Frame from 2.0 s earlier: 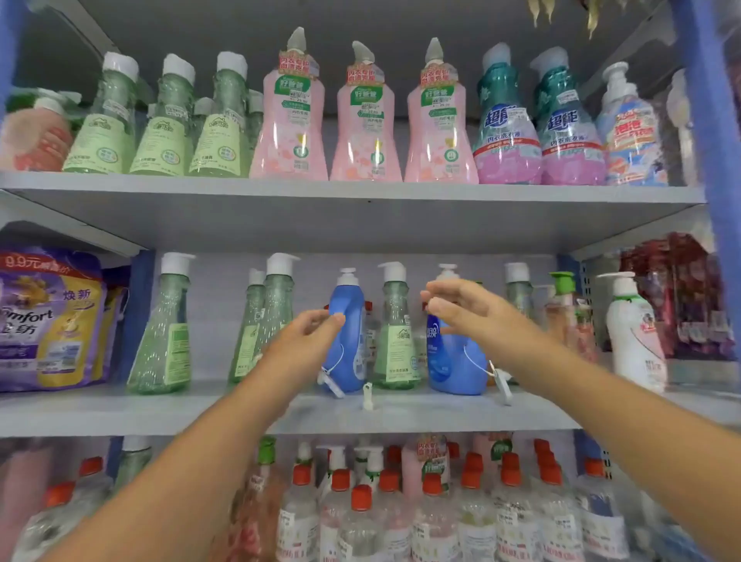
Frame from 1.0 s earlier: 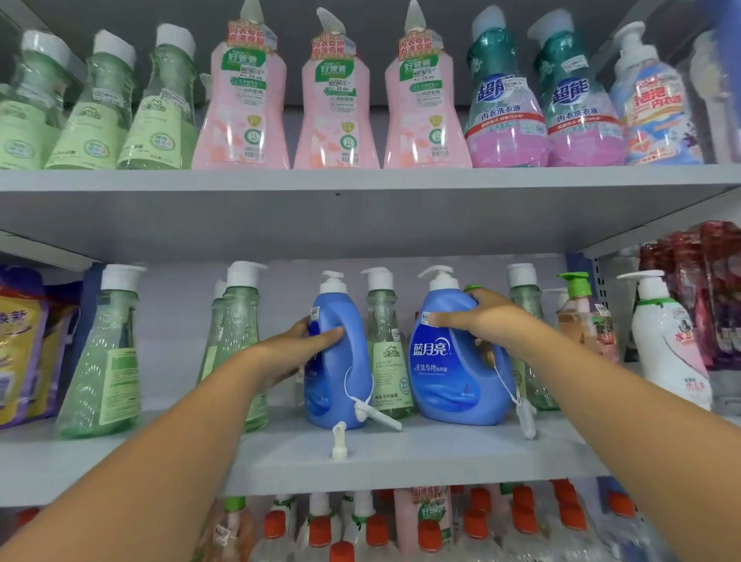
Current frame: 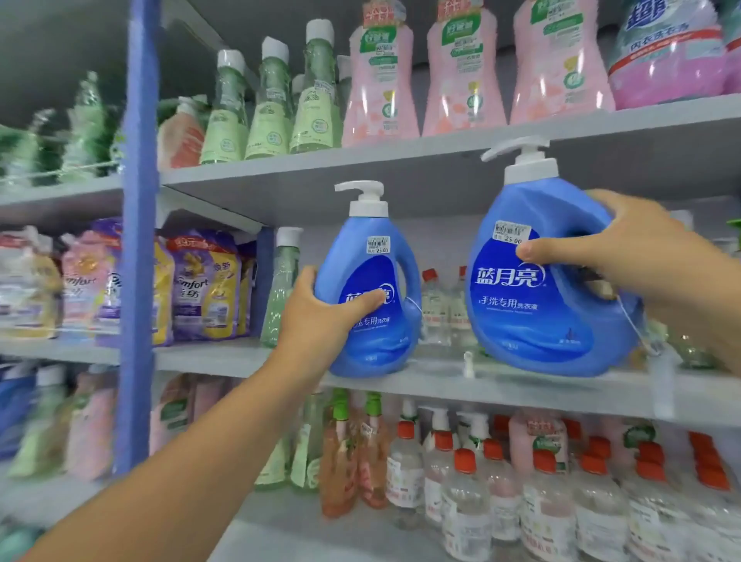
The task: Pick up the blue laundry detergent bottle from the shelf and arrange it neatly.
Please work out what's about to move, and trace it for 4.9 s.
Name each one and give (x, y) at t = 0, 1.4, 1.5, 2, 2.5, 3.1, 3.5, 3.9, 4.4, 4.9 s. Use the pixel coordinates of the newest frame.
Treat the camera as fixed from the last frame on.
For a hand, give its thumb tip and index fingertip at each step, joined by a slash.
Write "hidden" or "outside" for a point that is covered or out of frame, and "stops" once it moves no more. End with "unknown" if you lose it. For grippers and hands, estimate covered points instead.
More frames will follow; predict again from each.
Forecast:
blue pump detergent bottle: (368, 292) outside outside outside outside outside outside outside stops
blue pump detergent bottle: (550, 276) outside outside outside outside outside stops
left hand: (386, 290)/(346, 276) outside outside outside outside outside outside outside outside outside
right hand: (519, 249)/(540, 222) outside outside outside outside/(12, 405) outside outside outside outside outside

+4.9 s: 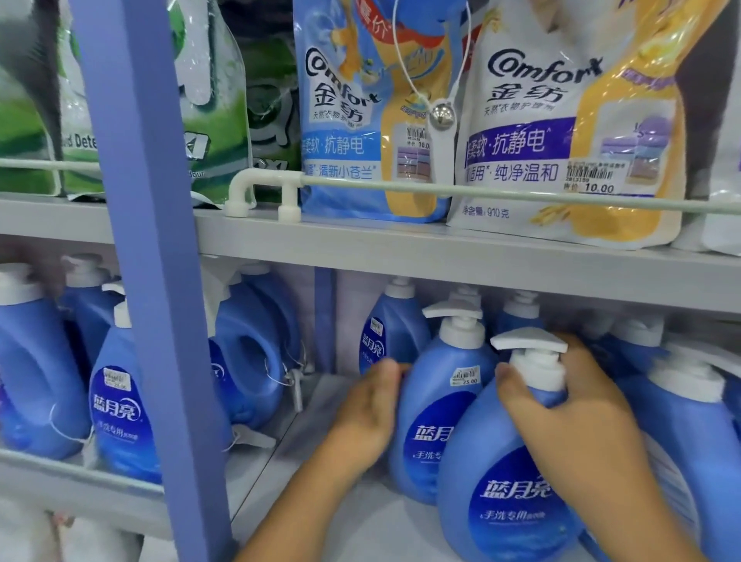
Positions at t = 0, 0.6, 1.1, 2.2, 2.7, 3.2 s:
blue pump detergent bottle: (513, 475) (505, 463) (506, 462) (507, 465) (469, 446) (385, 397)
blue pump detergent bottle: (440, 415) (434, 408) (434, 408) (412, 404) (377, 355) (358, 321)
blue pump detergent bottle: (394, 333) (380, 334) (377, 326) (370, 324) hidden hidden
left hand: (402, 352)/(426, 377) (405, 323)/(349, 297) (386, 340)/(342, 297) (400, 390)/(385, 353) (350, 347)/(345, 307) (321, 346)/(337, 336)
right hand: (500, 370)/(514, 342) (504, 362)/(513, 339) (514, 367)/(518, 345) (496, 495)/(540, 376) (462, 478)/(507, 376) (368, 415)/(423, 342)

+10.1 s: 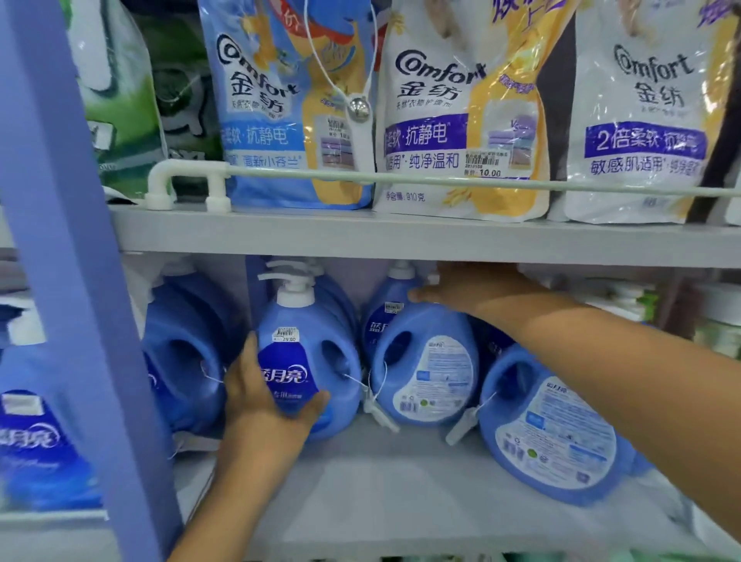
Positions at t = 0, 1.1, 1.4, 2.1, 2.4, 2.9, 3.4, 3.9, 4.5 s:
blue pump detergent bottle: (556, 423) (556, 423) (556, 423) (556, 423) (556, 423) (556, 423) (573, 424) (506, 433) (416, 365)
blue pump detergent bottle: (303, 365) (298, 366) (304, 361) (309, 369) (296, 366) (290, 361) (304, 368) (319, 375) (314, 371)
blue pump detergent bottle: (425, 363) (431, 374) (445, 379) (407, 351) (400, 348) (405, 340) (383, 312) stops
left hand: (326, 399)/(253, 340) (307, 398)/(246, 354) (322, 391)/(250, 344) (277, 366)/(264, 351) (283, 369)/(259, 359) (284, 355)/(256, 354) (287, 357)/(270, 357) (294, 368)/(266, 362) (300, 365)/(266, 352)
right hand: (409, 296)/(430, 284) (432, 296)/(442, 310) (416, 316)/(433, 305) (385, 285)/(404, 297) (388, 325)/(436, 285) (379, 377)/(456, 328) (574, 396)/(602, 365) (496, 477)/(555, 352) (396, 403)/(474, 328)

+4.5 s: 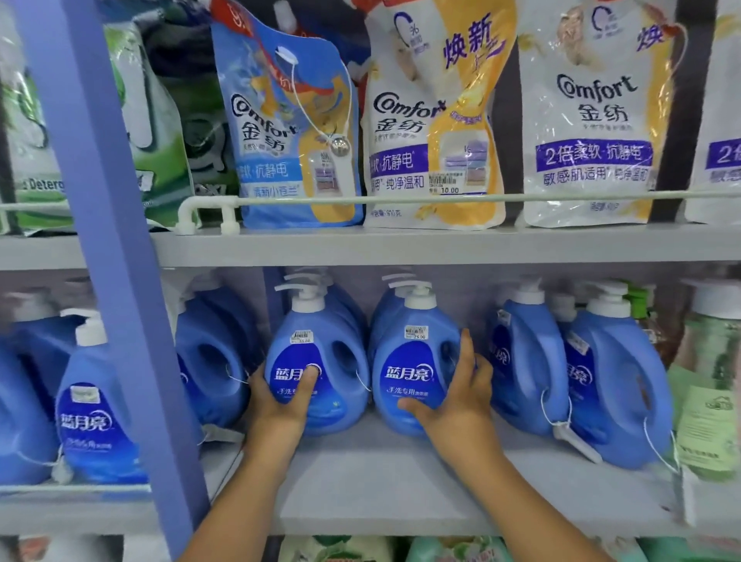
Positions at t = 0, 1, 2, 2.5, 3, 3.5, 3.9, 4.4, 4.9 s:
blue pump detergent bottle: (417, 365) (400, 336) stops
blue pump detergent bottle: (616, 382) (616, 382) (584, 436) (446, 416) (424, 399) (425, 397) (430, 399) stops
blue pump detergent bottle: (316, 365) (326, 343) stops
blue pump detergent bottle: (529, 362) (537, 393) (397, 442) (304, 404) (310, 393) stops
left hand: (310, 365)/(282, 355) (512, 418)/(478, 366) (407, 455)/(366, 400) (295, 411)/(243, 363) (292, 388)/(272, 375) (300, 399)/(267, 373) (229, 378)/(264, 394) (229, 380)/(261, 407) (232, 381)/(263, 408)
right hand: (400, 401)/(467, 330) (556, 368)/(562, 331) (562, 405)/(570, 371) (433, 421)/(485, 331) (394, 443)/(472, 349) (400, 437)/(477, 352) (508, 327)/(500, 329) (463, 328)/(432, 347) (457, 295)/(433, 315)

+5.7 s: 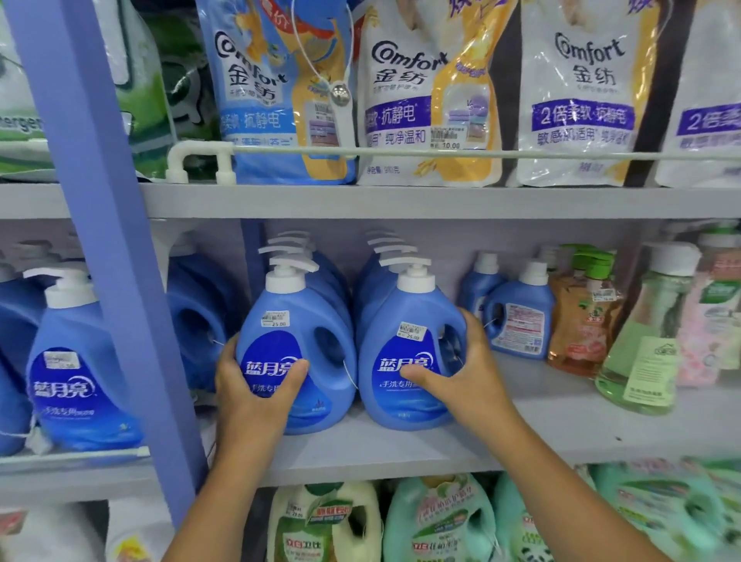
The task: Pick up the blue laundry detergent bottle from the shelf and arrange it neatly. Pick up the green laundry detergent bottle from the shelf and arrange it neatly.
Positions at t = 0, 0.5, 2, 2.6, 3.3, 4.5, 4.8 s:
blue pump detergent bottle: (294, 357) (264, 363) (264, 363) hidden hidden hidden hidden
green bottle with white pump: (650, 330) (650, 330) (656, 350) outside outside outside outside
left hand: (306, 359)/(251, 330) (505, 412)/(502, 386) (695, 389)/(651, 355) outside outside outside outside
right hand: (402, 373)/(442, 312) (644, 343)/(673, 326) outside outside outside outside outside

